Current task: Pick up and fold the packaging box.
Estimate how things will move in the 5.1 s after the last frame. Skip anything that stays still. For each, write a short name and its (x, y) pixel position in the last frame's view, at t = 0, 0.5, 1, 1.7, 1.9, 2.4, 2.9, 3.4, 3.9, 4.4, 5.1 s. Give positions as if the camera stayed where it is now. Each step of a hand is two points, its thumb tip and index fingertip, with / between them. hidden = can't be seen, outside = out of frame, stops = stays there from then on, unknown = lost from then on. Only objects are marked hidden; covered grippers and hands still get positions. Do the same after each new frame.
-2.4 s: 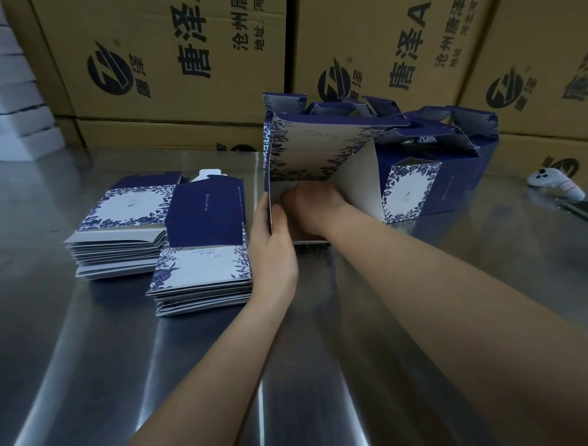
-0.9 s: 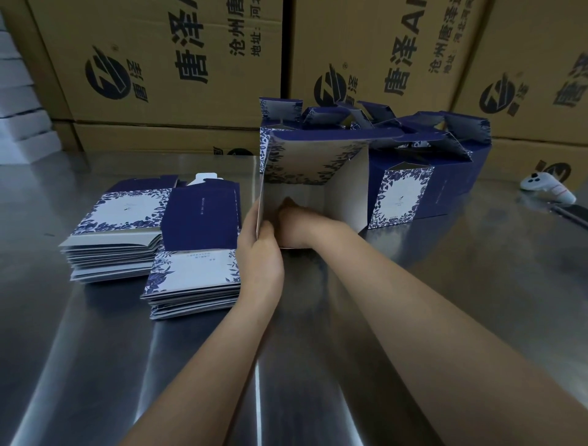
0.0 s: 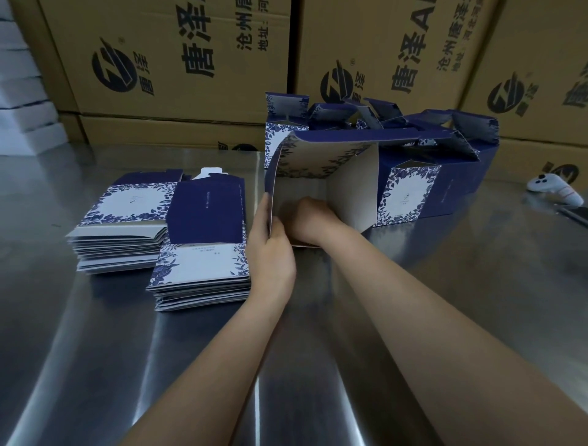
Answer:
navy and white floral packaging box: (320, 189) (313, 189) (314, 186) (306, 185) (306, 187) (325, 188) (321, 198) (321, 209) (321, 220) (319, 228) (319, 232)
left hand: (271, 221)/(272, 209) (266, 219)/(267, 199) (270, 217)/(269, 191) (265, 213)/(257, 188) (268, 209)/(257, 183) (293, 174)/(285, 161) (286, 189)/(283, 168) (292, 210)/(289, 164) (289, 197)/(294, 178) (280, 202)/(295, 197) (280, 209)/(285, 180)
right hand: (279, 217)/(286, 224) (266, 222)/(266, 223) (276, 208)/(265, 206) (378, 197)/(364, 174) (353, 200)/(347, 167) (354, 197)/(354, 165) (344, 199)/(348, 168) (349, 207)/(356, 164) (350, 205)/(356, 169) (354, 194)/(351, 181) (353, 205)/(340, 197)

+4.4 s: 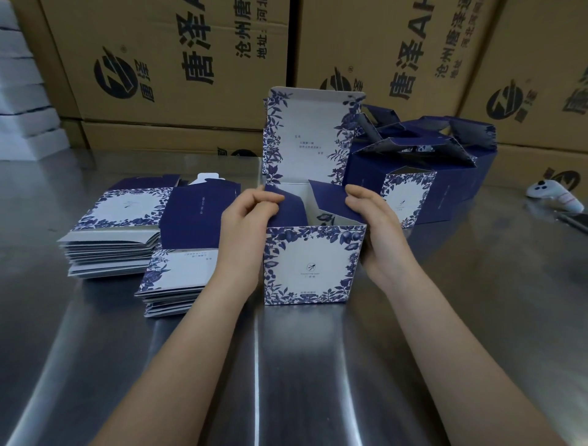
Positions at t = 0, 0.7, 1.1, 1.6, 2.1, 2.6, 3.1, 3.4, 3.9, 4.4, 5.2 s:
navy and white floral packaging box: (311, 235) (310, 238) (306, 241) (306, 242) (306, 242) (305, 242) (306, 243) (306, 242) (306, 242) (307, 250) (306, 249)
left hand: (272, 208)/(285, 203) (272, 215)/(277, 187) (269, 206)/(269, 195) (265, 205)/(268, 195) (265, 202)/(267, 194) (264, 200)/(274, 189) (266, 200)/(269, 200) (267, 199)/(272, 189) (267, 190)/(266, 168) (253, 185)/(270, 180) (268, 198)/(272, 183)
right hand: (346, 201)/(343, 188) (345, 212)/(332, 203) (335, 210)/(327, 209) (338, 210)/(333, 214) (337, 208)/(327, 206) (337, 205)/(339, 190) (341, 208)/(337, 206) (337, 203)/(333, 194) (337, 200)/(336, 177) (341, 196)/(334, 185) (345, 200)/(337, 186)

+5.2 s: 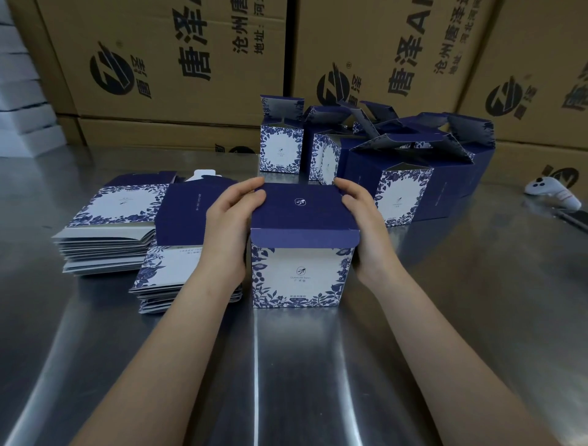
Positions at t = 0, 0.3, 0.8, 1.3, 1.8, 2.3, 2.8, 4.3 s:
navy and white floral packaging box: (301, 246) (301, 245) (299, 234) (300, 228) stops
left hand: (263, 194)/(267, 179) (257, 191)/(262, 186) (262, 194)/(257, 168) (270, 188)/(267, 172) (285, 206)/(288, 184) (283, 212)/(284, 194) (286, 209)/(293, 198) (275, 209)/(276, 202)
right hand: (341, 197)/(332, 182) (343, 196)/(338, 192) (340, 197)/(334, 179) (345, 188)/(328, 183) (325, 211)/(327, 187) (326, 210)/(324, 191) (320, 210)/(314, 196) (329, 206)/(327, 195)

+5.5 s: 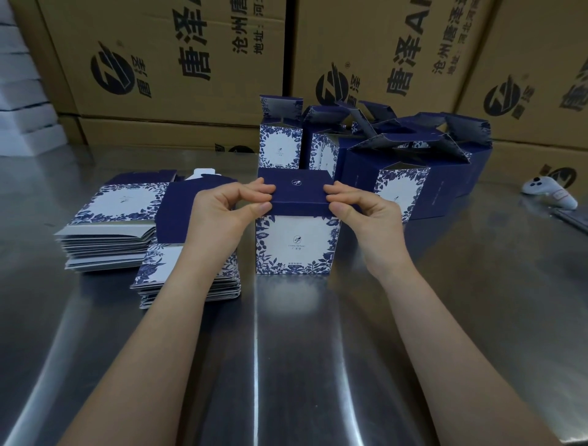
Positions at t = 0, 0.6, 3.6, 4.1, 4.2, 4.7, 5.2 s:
navy and white floral packaging box: (296, 223) (293, 218) (286, 154) (286, 154) (286, 154) (286, 154) hidden
navy and white floral packaging box: (160, 216) (160, 216) (160, 216) (172, 215) (177, 214) (225, 212) (269, 176)
left hand: (266, 208)/(270, 201) (270, 205)/(274, 194) (248, 212)/(254, 212) (247, 220)/(242, 213) (247, 216)/(246, 210) (199, 201)/(186, 184) (207, 195)/(185, 172)
right hand: (330, 207)/(330, 198) (313, 203)/(309, 189) (247, 224)/(243, 227) (248, 234)/(240, 233) (247, 231)/(245, 230) (287, 224)/(287, 217) (343, 209)/(334, 197)

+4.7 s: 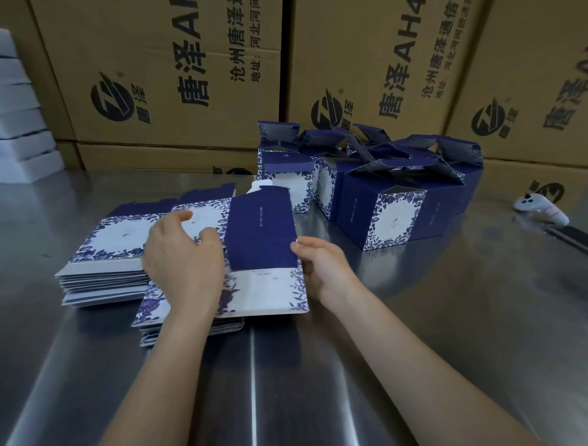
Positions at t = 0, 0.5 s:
navy and white floral packaging box: (227, 241) (271, 205)
left hand: (201, 231)/(189, 214) (210, 225)/(187, 202)
right hand: (288, 250)/(289, 243) (345, 235)/(335, 223)

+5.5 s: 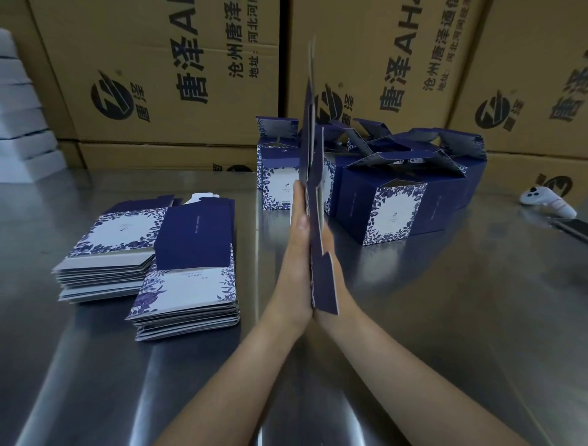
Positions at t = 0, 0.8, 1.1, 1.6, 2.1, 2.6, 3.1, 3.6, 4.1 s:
navy and white floral packaging box: hidden (298, 194) (301, 185) (305, 179) (306, 188) (293, 192) (289, 193) (291, 194) (296, 196)

